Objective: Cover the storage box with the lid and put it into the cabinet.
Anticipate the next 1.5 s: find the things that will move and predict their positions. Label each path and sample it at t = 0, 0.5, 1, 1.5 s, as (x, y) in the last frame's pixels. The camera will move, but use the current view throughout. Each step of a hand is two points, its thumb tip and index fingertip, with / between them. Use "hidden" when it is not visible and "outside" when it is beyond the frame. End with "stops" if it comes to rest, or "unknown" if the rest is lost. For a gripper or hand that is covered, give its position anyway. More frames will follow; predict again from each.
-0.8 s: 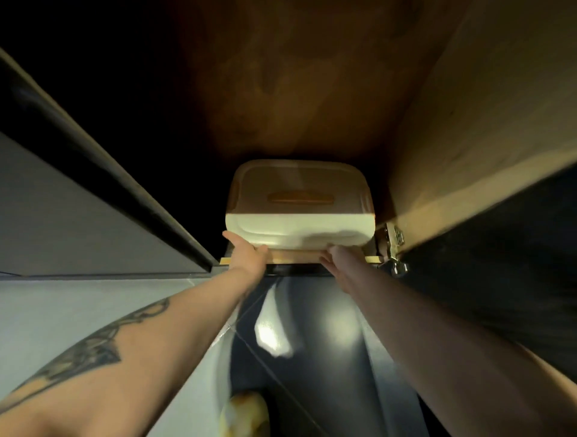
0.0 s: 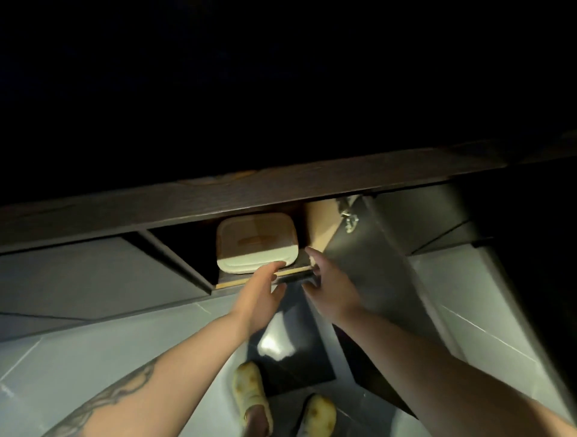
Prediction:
dark cabinet door: (383, 284) (361, 302) (338, 306) (308, 266)
left hand: (283, 283)/(285, 261) (421, 329)/(445, 289) (281, 361)/(307, 331) (85, 313)/(110, 285)
right hand: (304, 278)/(306, 244) (458, 356)/(460, 319) (355, 381)/(350, 379) (228, 286)/(248, 285)

